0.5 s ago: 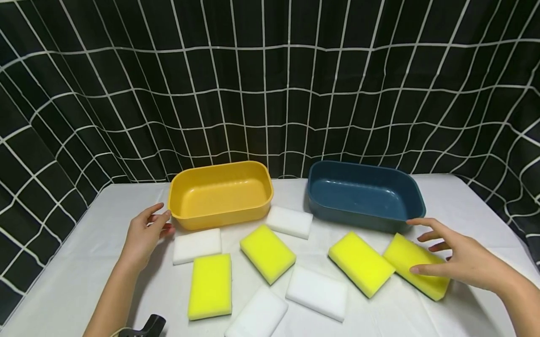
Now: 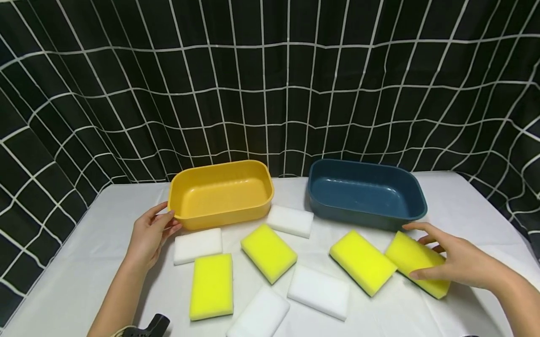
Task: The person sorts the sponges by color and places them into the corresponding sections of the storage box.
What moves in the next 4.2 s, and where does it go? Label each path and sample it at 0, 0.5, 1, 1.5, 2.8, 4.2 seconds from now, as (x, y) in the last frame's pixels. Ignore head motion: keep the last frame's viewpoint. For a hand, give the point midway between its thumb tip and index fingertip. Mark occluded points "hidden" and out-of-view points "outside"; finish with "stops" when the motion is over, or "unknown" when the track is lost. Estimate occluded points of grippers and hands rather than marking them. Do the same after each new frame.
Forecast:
yellow sponge: (419, 265) (419, 265) (433, 263) (437, 258) (391, 222) (310, 195)
right hand: (405, 240) (405, 244) (420, 243) (425, 237) (386, 210) (317, 186)

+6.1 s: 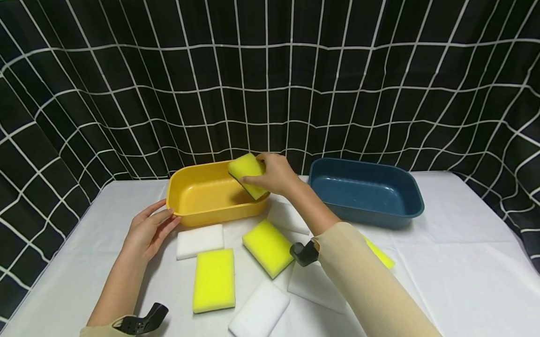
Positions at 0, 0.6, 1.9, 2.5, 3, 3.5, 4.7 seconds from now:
yellow sponge: (250, 176) (241, 172) (237, 190) stops
right hand: (263, 169) (257, 165) (269, 176) (290, 192) (314, 204) (331, 210) (351, 218)

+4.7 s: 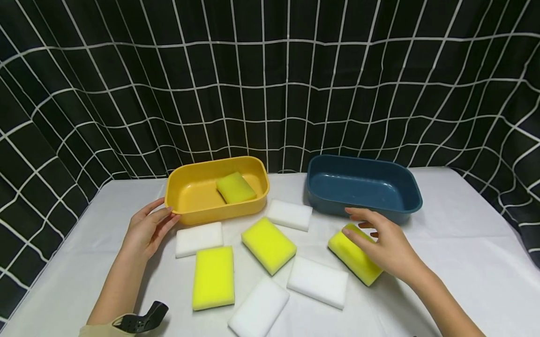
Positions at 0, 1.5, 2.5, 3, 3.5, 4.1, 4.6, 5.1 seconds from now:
yellow sponge: (358, 256) (357, 254) (357, 248) (351, 245) (342, 234) (326, 223) (309, 213) (294, 201)
right hand: (349, 214) (348, 231) (348, 224) (343, 221) (335, 212) (321, 204) (308, 195) (297, 186)

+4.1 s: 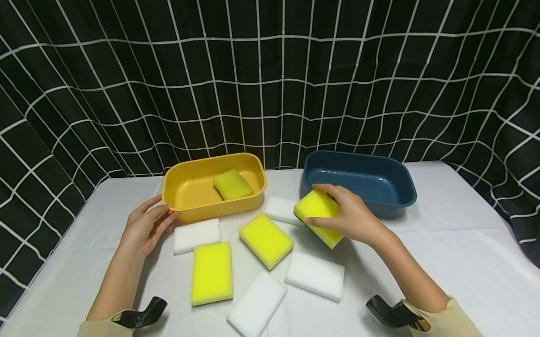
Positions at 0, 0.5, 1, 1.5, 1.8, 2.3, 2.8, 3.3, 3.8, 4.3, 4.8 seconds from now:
yellow sponge: (321, 218) (305, 208) (290, 197) (279, 191) (272, 187) (257, 180) (246, 175) (239, 171) (238, 167) (238, 180) (238, 180)
right hand: (317, 200) (305, 191) (294, 182) (284, 176) (278, 172) (265, 168) (256, 163) (251, 159) (250, 154) (251, 155) (253, 159)

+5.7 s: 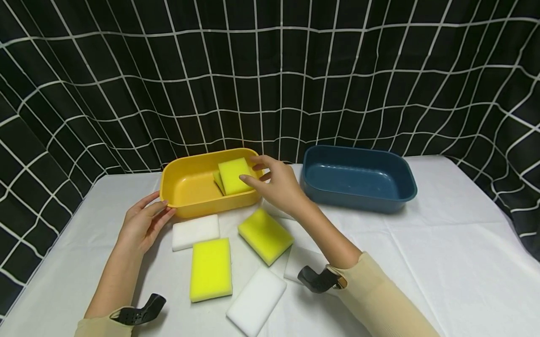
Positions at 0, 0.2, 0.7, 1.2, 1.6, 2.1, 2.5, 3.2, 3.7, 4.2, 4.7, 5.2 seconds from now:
yellow sponge: (266, 237) (266, 237) (266, 237) (266, 237) (266, 237) (266, 237) (266, 237) (263, 237) (261, 233) (261, 228) (261, 224) (255, 218)
right hand: (260, 170) (262, 173) (268, 182) (269, 195) (268, 204) (268, 210) (268, 215) (269, 222) (269, 218) (270, 214) (272, 210) (266, 205)

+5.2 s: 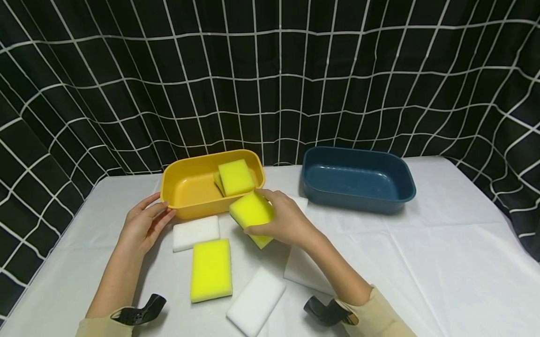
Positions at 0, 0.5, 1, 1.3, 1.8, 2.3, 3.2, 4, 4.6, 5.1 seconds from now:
yellow sponge: (255, 219) (244, 210) (232, 198) (224, 193) (212, 186) (207, 181) (194, 175) (194, 190) stops
right hand: (266, 206) (257, 198) (246, 188) (239, 182) (229, 177) (225, 171) (212, 165) (211, 166) (214, 173) (215, 183)

